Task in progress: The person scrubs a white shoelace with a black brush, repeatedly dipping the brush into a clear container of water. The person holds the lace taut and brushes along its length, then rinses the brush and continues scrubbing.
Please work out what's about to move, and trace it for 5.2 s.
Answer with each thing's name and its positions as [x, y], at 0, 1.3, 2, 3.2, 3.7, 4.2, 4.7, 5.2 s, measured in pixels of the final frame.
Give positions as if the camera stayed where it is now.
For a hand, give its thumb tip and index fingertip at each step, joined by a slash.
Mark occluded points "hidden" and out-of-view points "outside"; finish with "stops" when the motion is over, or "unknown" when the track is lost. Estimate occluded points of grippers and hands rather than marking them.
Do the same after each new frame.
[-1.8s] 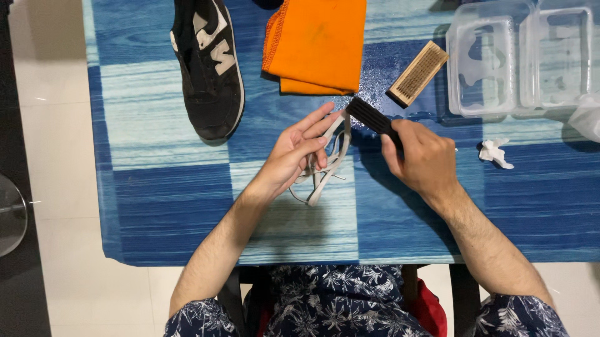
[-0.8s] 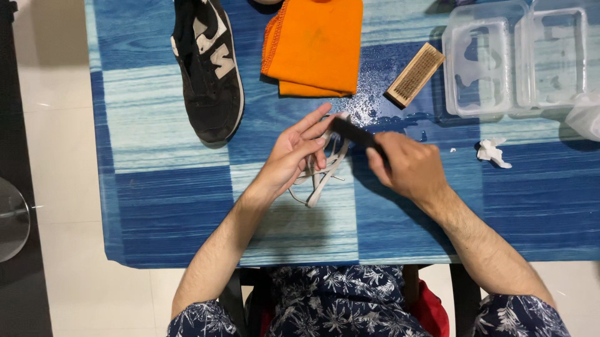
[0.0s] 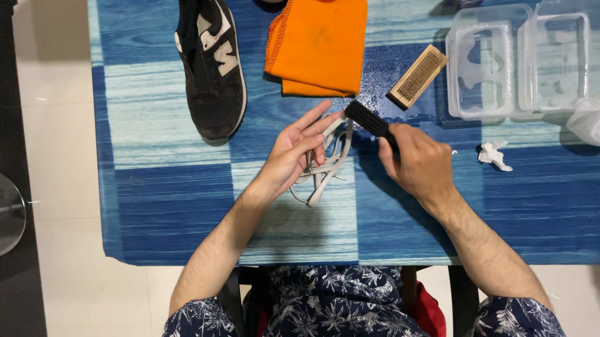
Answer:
black scrubbing brush: [380, 128] [389, 118] [379, 136] [377, 133] [434, 118] [493, 123] outside [579, 101]
white shoelace: [327, 166] [326, 166] [326, 164] [325, 168] [340, 166] [361, 154] [364, 161] [366, 165]
left hand: [322, 137]/[328, 102] [334, 152]/[334, 130] [333, 142]/[334, 134] [334, 147]/[334, 111] [357, 142]/[357, 101] [399, 137]/[410, 94] [416, 137]/[428, 109] [412, 135]/[426, 114]
right hand: [380, 140]/[390, 129] [393, 128]/[397, 127] [386, 145]/[386, 144] [383, 141]/[387, 132] [447, 122]/[436, 130] [511, 133]/[492, 132] [598, 127]/outside [577, 107]/[585, 100]

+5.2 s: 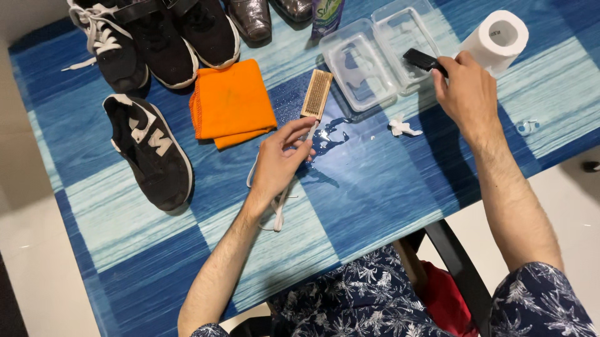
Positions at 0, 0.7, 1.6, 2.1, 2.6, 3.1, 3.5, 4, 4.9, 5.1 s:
black scrubbing brush: [435, 66] [437, 61] [438, 59] [439, 61] [443, 60] [442, 61] [446, 54] stops
right hand: [435, 71]/[440, 63] [440, 69]/[443, 60] [439, 66]/[444, 61] [440, 68]/[445, 61] [444, 68]/[453, 61] [444, 71]/[452, 63] [446, 64]/[456, 56] [446, 68]/[455, 59] [446, 70]/[453, 61] [444, 69]/[454, 56]

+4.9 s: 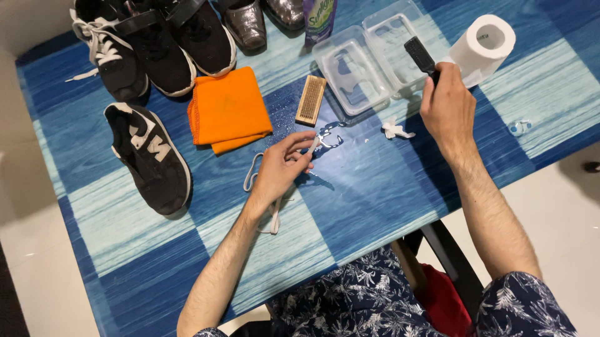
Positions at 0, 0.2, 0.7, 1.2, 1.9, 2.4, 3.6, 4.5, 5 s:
black scrubbing brush: [429, 67] [429, 66] [430, 64] [428, 68] [425, 68] [326, 128] [298, 144] [298, 147] [300, 149]
white shoelace: [283, 188] [282, 189] [279, 190] [280, 190] [279, 191] [276, 187] stops
left hand: [310, 155]/[315, 135] [309, 157]/[314, 136] [305, 154]/[308, 131] [302, 154]/[305, 129] [301, 153]/[303, 128] [282, 153]/[278, 126] [271, 163]/[257, 134] stops
right hand: [430, 80]/[436, 71] [428, 79]/[436, 66] [429, 76]/[437, 63] [429, 80]/[435, 71] [430, 78]/[429, 76] [337, 128]/[326, 127] [303, 149]/[301, 139] stops

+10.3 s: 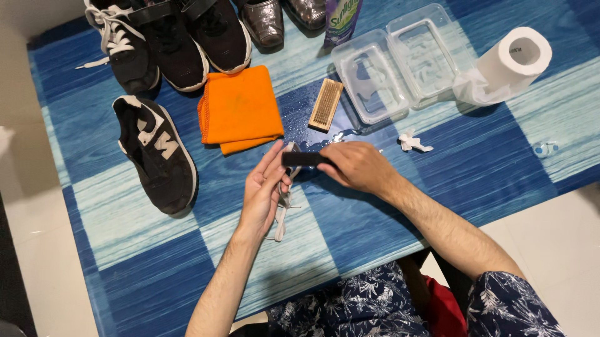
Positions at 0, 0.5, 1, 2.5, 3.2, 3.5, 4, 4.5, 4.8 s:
black scrubbing brush: [316, 160] [316, 150] [317, 155] [332, 138] [318, 160] [316, 159] [319, 152] [321, 156] [321, 151]
left hand: [283, 167]/[278, 143] [281, 165]/[277, 141] [281, 165]/[276, 141] [292, 177]/[291, 162] [287, 171]/[286, 150] [287, 167]/[284, 143] stops
right hand: [320, 165]/[320, 154] [321, 158]/[324, 148] [322, 163]/[324, 152] [337, 146]/[341, 142] [324, 165]/[326, 156] [321, 166]/[324, 157] [324, 161]/[327, 150] [326, 163]/[329, 154] [327, 159]/[332, 148]

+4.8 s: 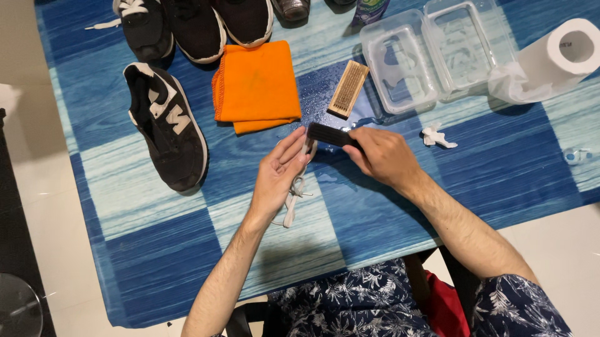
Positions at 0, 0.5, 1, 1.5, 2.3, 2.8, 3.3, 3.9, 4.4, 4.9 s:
black scrubbing brush: [340, 139] [341, 146] [341, 141] [344, 134] [351, 129] [343, 141] [347, 127] [340, 141] [339, 138] [333, 149]
right hand: [346, 148]/[352, 137] [346, 153]/[349, 142] [345, 149]/[348, 138] [349, 142]/[352, 132] [354, 137]/[357, 129] [346, 147]/[348, 137] [349, 135]/[353, 124] [344, 148]/[347, 138] [343, 147]/[347, 139] [337, 155]/[340, 147]

